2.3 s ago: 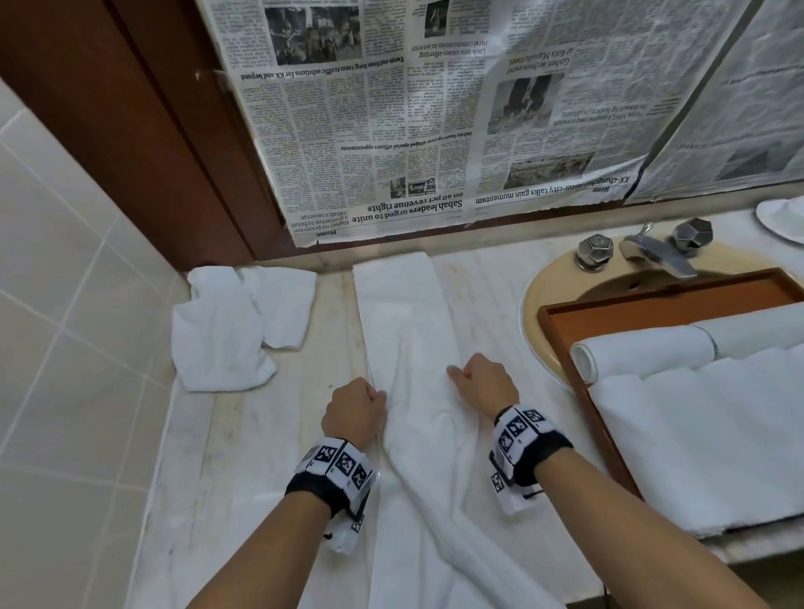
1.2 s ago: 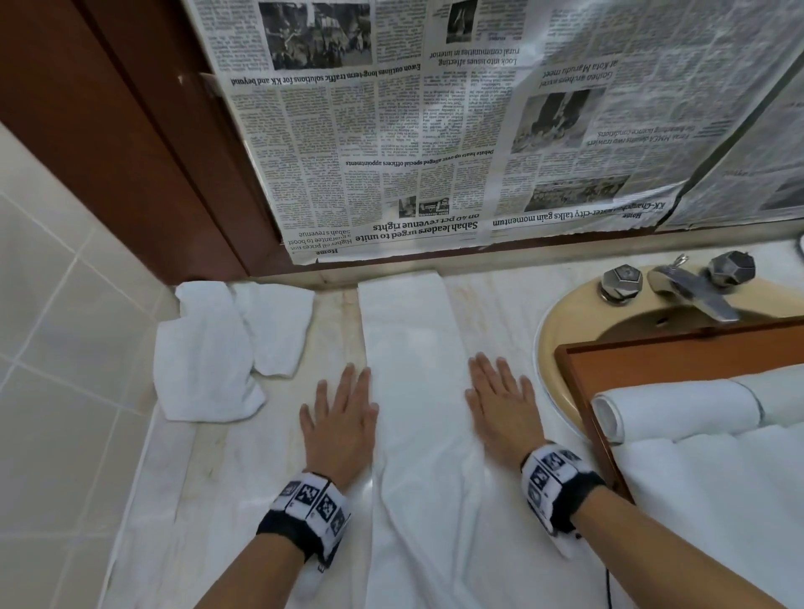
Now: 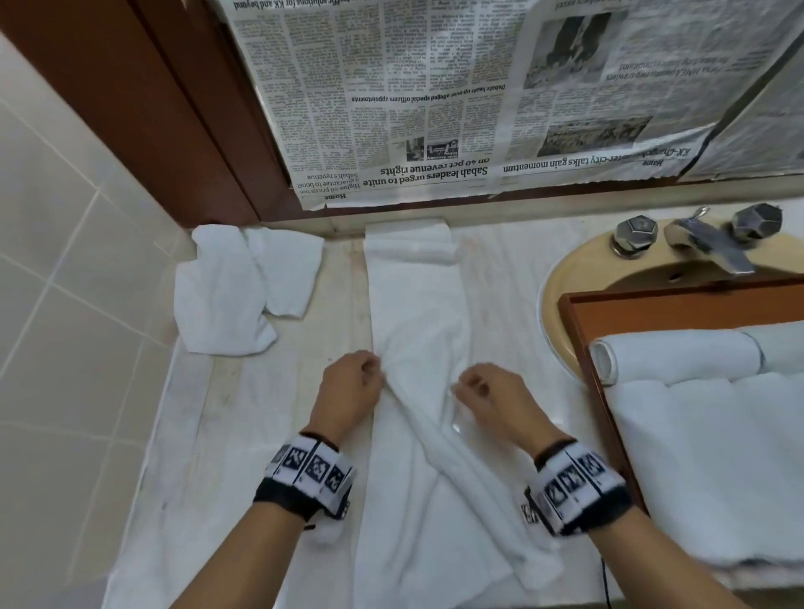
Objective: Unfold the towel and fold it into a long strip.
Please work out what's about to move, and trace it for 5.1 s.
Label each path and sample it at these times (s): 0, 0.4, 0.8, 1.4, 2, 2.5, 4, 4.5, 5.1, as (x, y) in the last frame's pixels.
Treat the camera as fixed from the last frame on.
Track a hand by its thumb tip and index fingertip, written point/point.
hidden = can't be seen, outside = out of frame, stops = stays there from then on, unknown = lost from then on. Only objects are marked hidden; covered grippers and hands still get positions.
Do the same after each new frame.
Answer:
white towel: (425, 414) (427, 434) (424, 440) (436, 433) (423, 437) (415, 435) (407, 445) (416, 441) (426, 453)
left hand: (378, 372)/(379, 363) (409, 402)/(408, 421) (406, 410)/(406, 426) (400, 424)/(393, 438) (388, 429)/(385, 439) (405, 472)/(397, 484) (381, 476)/(378, 488) (382, 475)/(372, 462) (379, 471)/(373, 470)
right hand: (455, 387)/(460, 388) (457, 456)/(471, 481) (456, 446)/(473, 471) (479, 429)/(483, 443) (454, 512)/(467, 518) (408, 575)/(439, 540) (377, 560)/(386, 570) (471, 506)/(472, 508) (456, 572)/(484, 573)

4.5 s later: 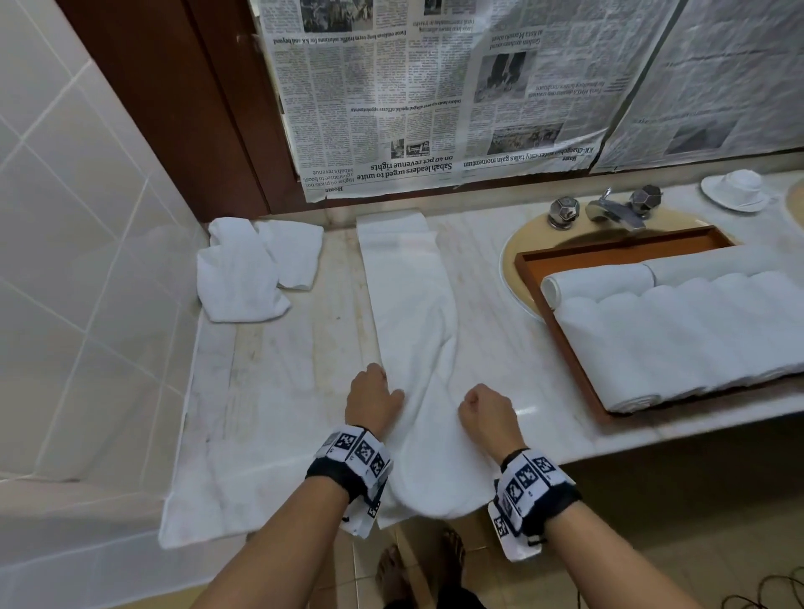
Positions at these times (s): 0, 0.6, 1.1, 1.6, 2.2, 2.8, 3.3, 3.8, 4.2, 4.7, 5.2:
white towel: (418, 362) (427, 369) (429, 364) (422, 361) (435, 360) (428, 357) (424, 340) (429, 323) stops
left hand: (395, 391)/(385, 384) (391, 390)/(385, 392) (392, 382)/(390, 394) (398, 373)/(385, 377) (390, 369)/(388, 364) (409, 341)/(397, 319) (385, 300)/(377, 287) (406, 350)/(397, 353) (400, 349)/(395, 354) stops
right hand: (466, 402)/(467, 407) (460, 450)/(481, 450) (471, 396)/(491, 403) (445, 376)/(447, 345) (462, 358)/(457, 334) (448, 344)/(438, 322) (432, 297)/(429, 274) (408, 406)/(424, 406) (412, 427)/(427, 416) (409, 406)/(420, 403) (415, 381)/(424, 381)

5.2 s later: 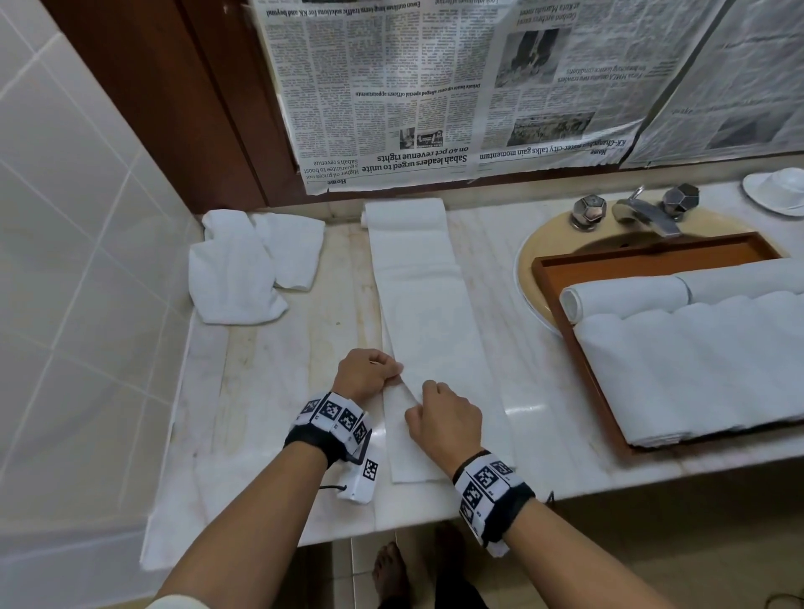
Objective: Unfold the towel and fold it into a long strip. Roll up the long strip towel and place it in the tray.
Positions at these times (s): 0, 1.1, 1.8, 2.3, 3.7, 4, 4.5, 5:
white towel: (430, 339) (415, 349) (425, 366) (424, 364) (433, 337) stops
left hand: (400, 365)/(396, 373) (376, 403)/(364, 399) (400, 442)/(378, 438) (407, 360)/(402, 334) (416, 393)/(407, 365) (416, 410)/(407, 379) (412, 432)/(408, 399) (456, 475)/(437, 449)
right hand: (417, 400)/(427, 399) (415, 407)/(421, 401) (477, 402)/(484, 406) (420, 368)/(417, 341) (464, 373)/(464, 350) (455, 408)/(452, 379) (482, 425)/(476, 392) (498, 456)/(491, 452)

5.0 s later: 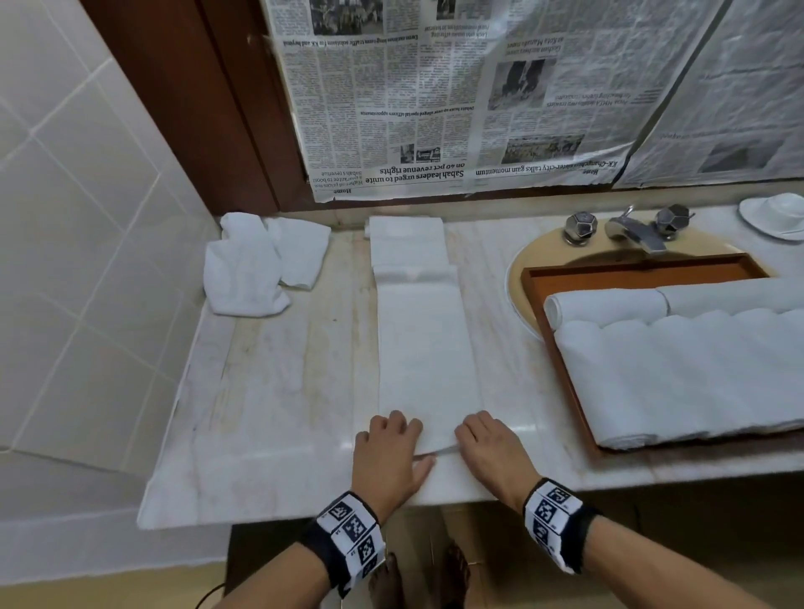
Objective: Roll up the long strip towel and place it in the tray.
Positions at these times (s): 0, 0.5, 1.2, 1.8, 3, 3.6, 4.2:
left hand: (431, 464)/(416, 440) (415, 437)/(409, 441) (420, 436)/(417, 439) (429, 458)/(421, 445) (412, 431)/(408, 419) (426, 452)/(414, 426) (429, 439)/(404, 424)
right hand: (474, 450)/(468, 447) (480, 443)/(473, 437) (470, 432)/(466, 418) (465, 429)/(454, 424) (475, 443)/(470, 431) (459, 426)/(466, 418) (453, 429)/(454, 423)

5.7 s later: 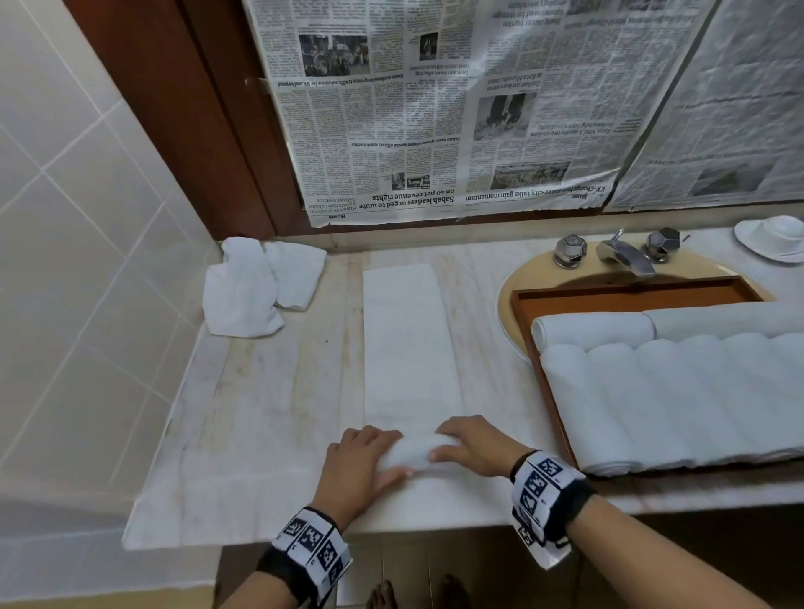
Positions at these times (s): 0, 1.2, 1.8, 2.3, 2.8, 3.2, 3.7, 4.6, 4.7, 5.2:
white towel: (410, 373) (411, 368) (411, 373) (412, 386) (413, 399) (415, 395) (417, 396) (417, 412) (413, 411) (418, 422)
left hand: (412, 468)/(400, 434) (414, 463)/(408, 422) (409, 459)/(402, 419) (418, 458)/(407, 443) (419, 470)/(413, 438) (412, 476)/(405, 428) (412, 469)/(402, 417) (414, 475)/(401, 432) stops
right hand: (428, 450)/(433, 439) (429, 446)/(421, 427) (428, 443)/(424, 420) (428, 466)/(429, 424) (439, 448)/(440, 431) (431, 463)/(438, 445) (438, 461)/(442, 434) (446, 473)/(440, 431) (447, 470)/(443, 417) (442, 480)/(445, 431)

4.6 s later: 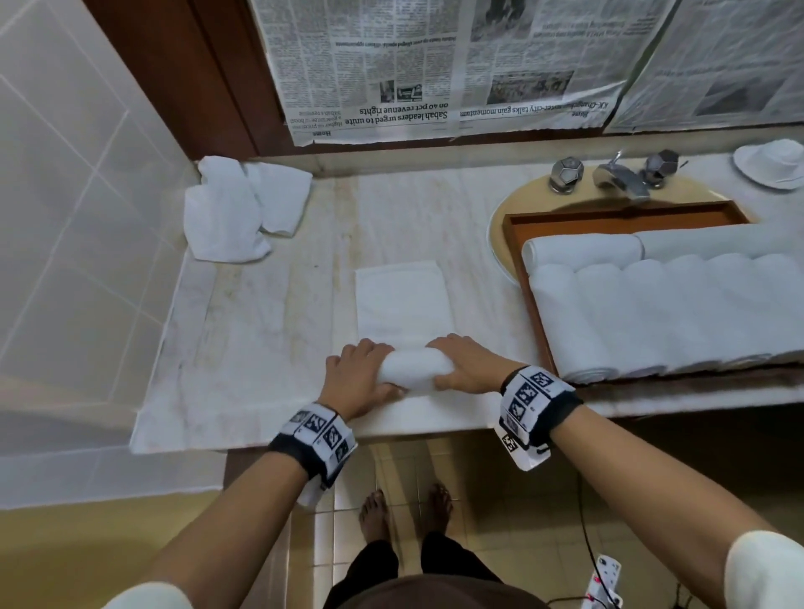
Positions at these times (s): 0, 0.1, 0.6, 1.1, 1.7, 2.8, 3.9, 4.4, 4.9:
white towel: (407, 331) (403, 330) (408, 340) (410, 350) (412, 356) (409, 355) (578, 209) (572, 218) (565, 221)
left hand: (404, 388)/(391, 350) (406, 385)/(389, 355) (407, 392)/(390, 354) (414, 386)/(399, 360) (415, 383)/(402, 348) (405, 387)/(396, 351) (562, 230)/(542, 197) (565, 229)/(541, 217) (563, 229)/(535, 218)
right hand: (434, 385)/(430, 349) (435, 382)/(432, 335) (430, 391)/(434, 348) (429, 388)/(431, 352) (437, 389)/(440, 349) (430, 377)/(434, 336) (600, 228)/(594, 193) (597, 226)/(589, 202) (596, 198)/(596, 220)

